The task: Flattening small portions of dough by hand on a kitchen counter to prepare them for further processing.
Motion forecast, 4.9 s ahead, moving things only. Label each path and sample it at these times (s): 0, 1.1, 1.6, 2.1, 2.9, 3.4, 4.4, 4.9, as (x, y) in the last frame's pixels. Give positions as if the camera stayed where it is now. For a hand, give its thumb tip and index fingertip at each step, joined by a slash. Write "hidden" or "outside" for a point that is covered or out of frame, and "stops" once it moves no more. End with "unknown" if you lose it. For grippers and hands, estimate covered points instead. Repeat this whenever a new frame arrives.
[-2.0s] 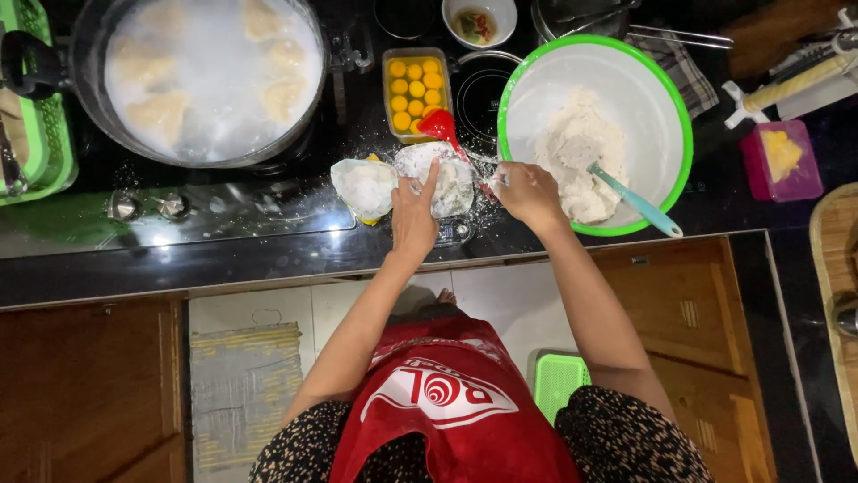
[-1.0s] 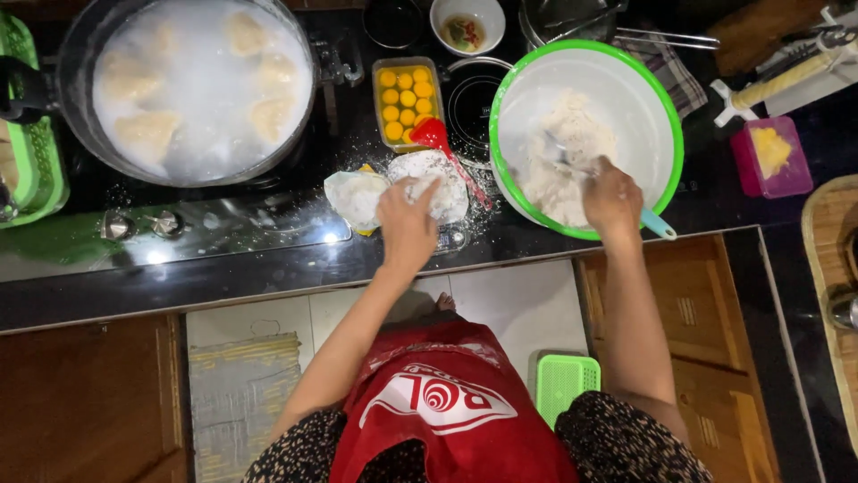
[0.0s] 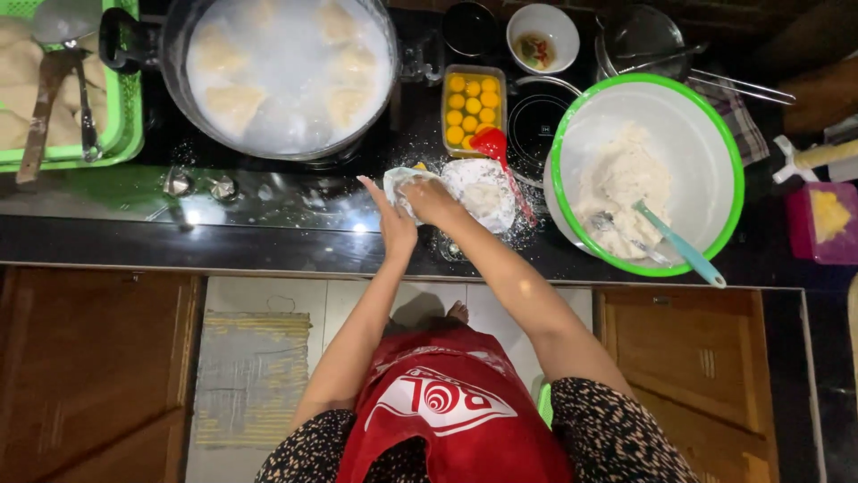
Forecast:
left hand: (398, 211)/(359, 173) (404, 199)/(366, 166) (409, 200)/(371, 167) (411, 200)/(372, 167) (414, 202)/(377, 169) (416, 204)/(379, 170) (417, 202)/(380, 168) (439, 197)/(430, 154)
right hand: (414, 205)/(405, 197) (472, 202)/(471, 183) (480, 200)/(477, 175) (470, 215)/(456, 181) (476, 212)/(466, 182) (464, 208)/(469, 185) (465, 213)/(456, 189) (537, 160)/(485, 156)

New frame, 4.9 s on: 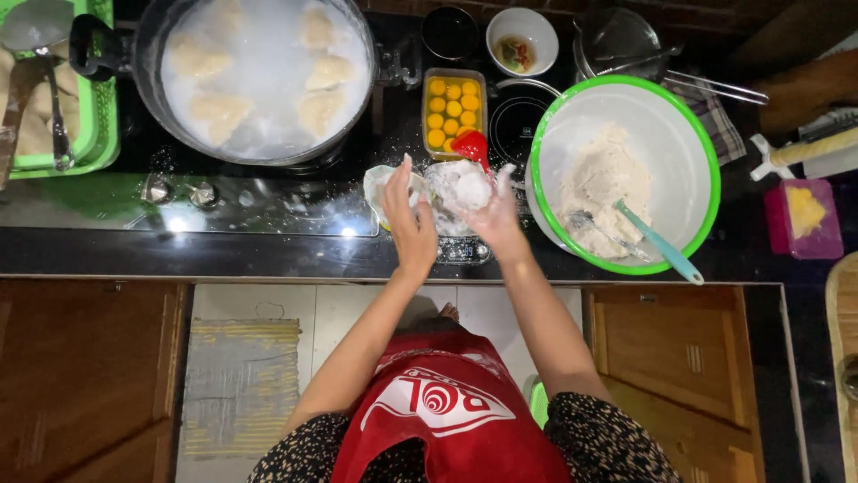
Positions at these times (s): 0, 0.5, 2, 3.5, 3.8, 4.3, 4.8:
left hand: (416, 202)/(405, 160) (447, 174)/(466, 168) (459, 183)/(470, 178) (462, 164)/(468, 145) (450, 160)/(460, 145) (440, 165)/(454, 155) (438, 165)/(452, 153)
right hand: (515, 164)/(464, 161) (486, 176)/(470, 166) (486, 169)/(479, 157) (502, 183)/(485, 176) (527, 157)/(481, 152) (485, 161)/(463, 168) (505, 155)/(472, 173)

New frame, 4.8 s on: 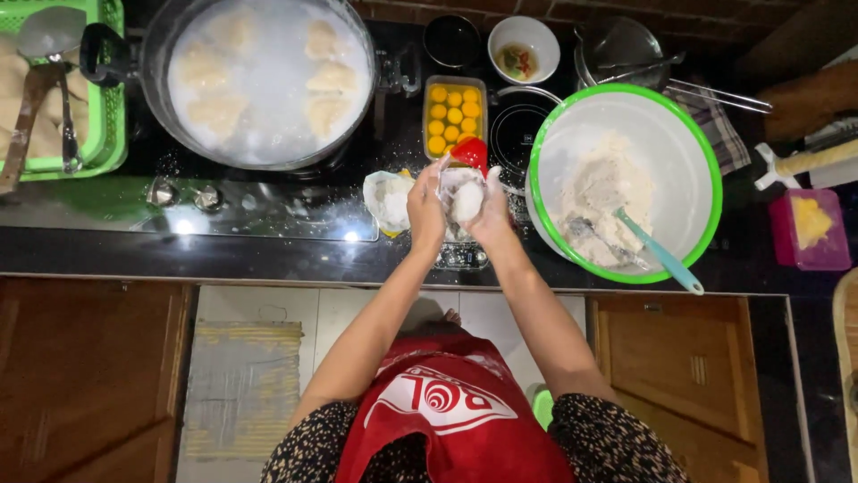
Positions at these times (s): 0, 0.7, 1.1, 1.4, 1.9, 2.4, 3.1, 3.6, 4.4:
white dough portion: (466, 203) (468, 209) (464, 213) (434, 192) (340, 209) (345, 206) (404, 196) (442, 189) (456, 182)
left hand: (432, 172)/(447, 160) (426, 180)/(441, 161) (425, 179)/(438, 162) (416, 167)/(416, 147) (321, 183)/(325, 168) (321, 184)/(332, 167) (385, 171)/(405, 158) (432, 164)/(449, 155) (435, 155)/(453, 160)
right hand: (501, 162)/(467, 180) (473, 171)/(456, 181) (474, 165)/(450, 181) (449, 152)/(440, 163) (395, 210)/(388, 192) (391, 202)/(391, 207) (435, 188)/(430, 159) (453, 206)/(445, 177) (465, 195)/(459, 166)

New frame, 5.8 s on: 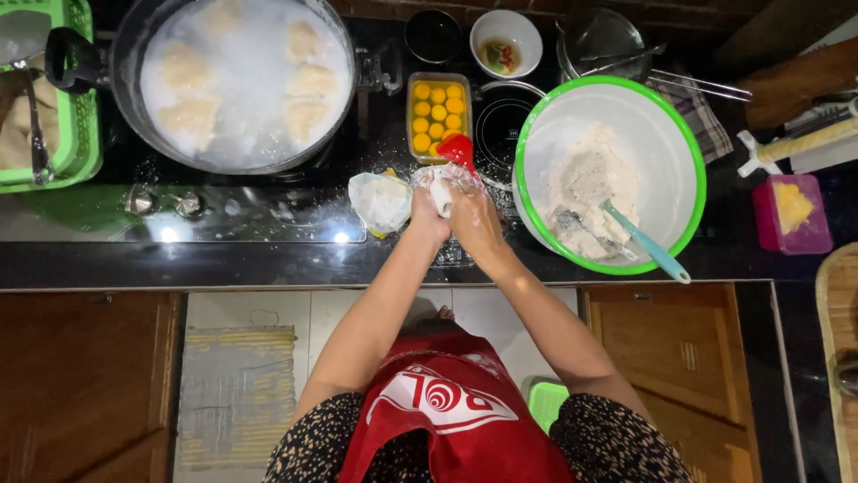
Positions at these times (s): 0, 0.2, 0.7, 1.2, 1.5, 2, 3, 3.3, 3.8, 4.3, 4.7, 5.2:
white dough portion: (441, 196) (440, 198) (440, 202) (433, 208) (422, 216) (358, 220) (347, 210) (375, 203) (433, 173) (433, 187) (431, 190) (443, 189)
left hand: (429, 178)/(446, 179) (431, 177)/(448, 179) (430, 164)/(449, 165) (424, 171)/(439, 172) (412, 177)/(426, 178) (341, 195)/(351, 192) (328, 191)/(341, 180) (359, 178)/(369, 174) (415, 143)/(433, 137) (423, 160)/(446, 159) (416, 157)/(442, 160) (431, 162)/(453, 161)
right hand: (454, 208)/(446, 185) (452, 208)/(442, 190) (451, 211)/(443, 187) (443, 214)/(432, 193) (436, 221)/(420, 209) (403, 197)/(392, 183) (388, 199)/(390, 205) (393, 184)/(397, 164) (454, 184)/(439, 150) (445, 195)/(426, 170) (443, 193)/(421, 174) (453, 199)/(442, 169)

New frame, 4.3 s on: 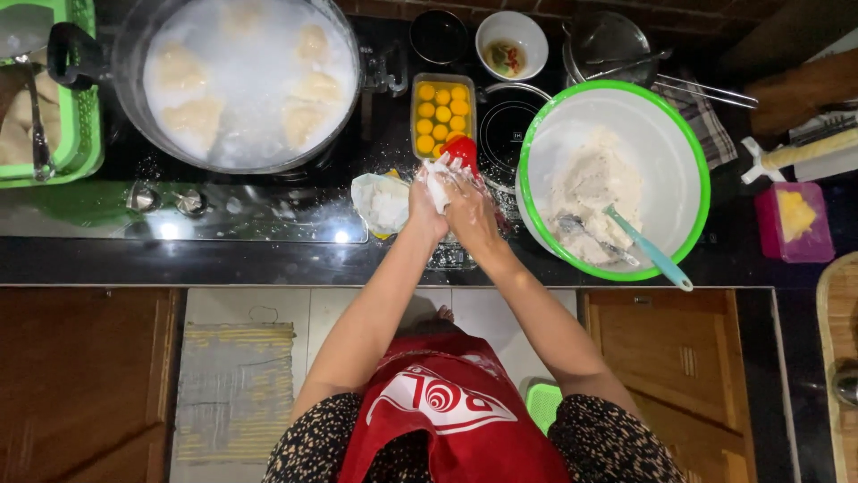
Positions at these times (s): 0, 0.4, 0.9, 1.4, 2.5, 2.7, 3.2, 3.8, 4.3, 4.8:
white dough portion: (437, 189) (435, 192) (448, 191) (446, 200) (448, 201) (448, 202) (459, 186) (453, 202) stops
left hand: (427, 161)/(451, 161) (421, 159)/(446, 162) (435, 163)/(457, 162) (435, 167)/(456, 171) (441, 158)/(464, 157) (441, 154)/(464, 155) (440, 165)/(465, 162) (442, 159)/(468, 159) (443, 155)/(468, 157) (446, 175)/(468, 176)
right hand: (450, 198)/(431, 173) (447, 196)/(426, 177) (457, 202)/(447, 171) (462, 211)/(448, 191) (462, 211)/(456, 193) (461, 211)/(453, 194) (478, 201)/(464, 167) (463, 207)/(461, 190) (461, 203)/(448, 178) (471, 210)/(460, 186)

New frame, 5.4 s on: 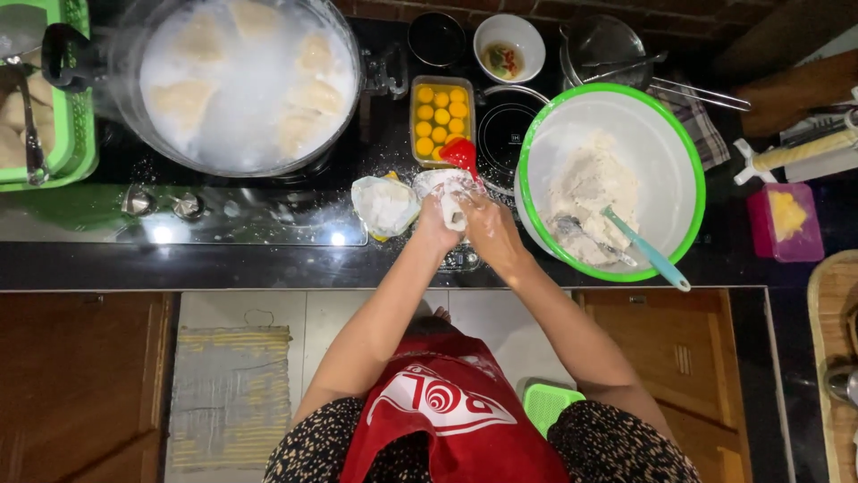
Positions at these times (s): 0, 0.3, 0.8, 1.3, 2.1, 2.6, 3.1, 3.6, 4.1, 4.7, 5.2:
white dough portion: (453, 213) (453, 215) (456, 209) (455, 207) (457, 208) (459, 208) (459, 209) (458, 213) (397, 207) (345, 212) (369, 205)
left hand: (449, 181)/(457, 188) (449, 180)/(457, 186) (449, 176)/(459, 181) (449, 174)/(459, 178) (450, 172)/(461, 175) (450, 172)/(462, 173) (452, 172)/(464, 171) (448, 175)/(461, 173) (385, 180)/(391, 178) (325, 189)/(337, 183) (352, 181)/(361, 177)
right hand: (470, 218)/(457, 204) (463, 220)/(451, 201) (466, 209)/(470, 200) (464, 211)/(464, 199) (473, 213)/(469, 206) (475, 212)/(479, 193) (468, 217)/(465, 198) (467, 216)/(457, 199) (444, 182)/(436, 175) (388, 200)/(389, 201) (401, 200)/(399, 187)

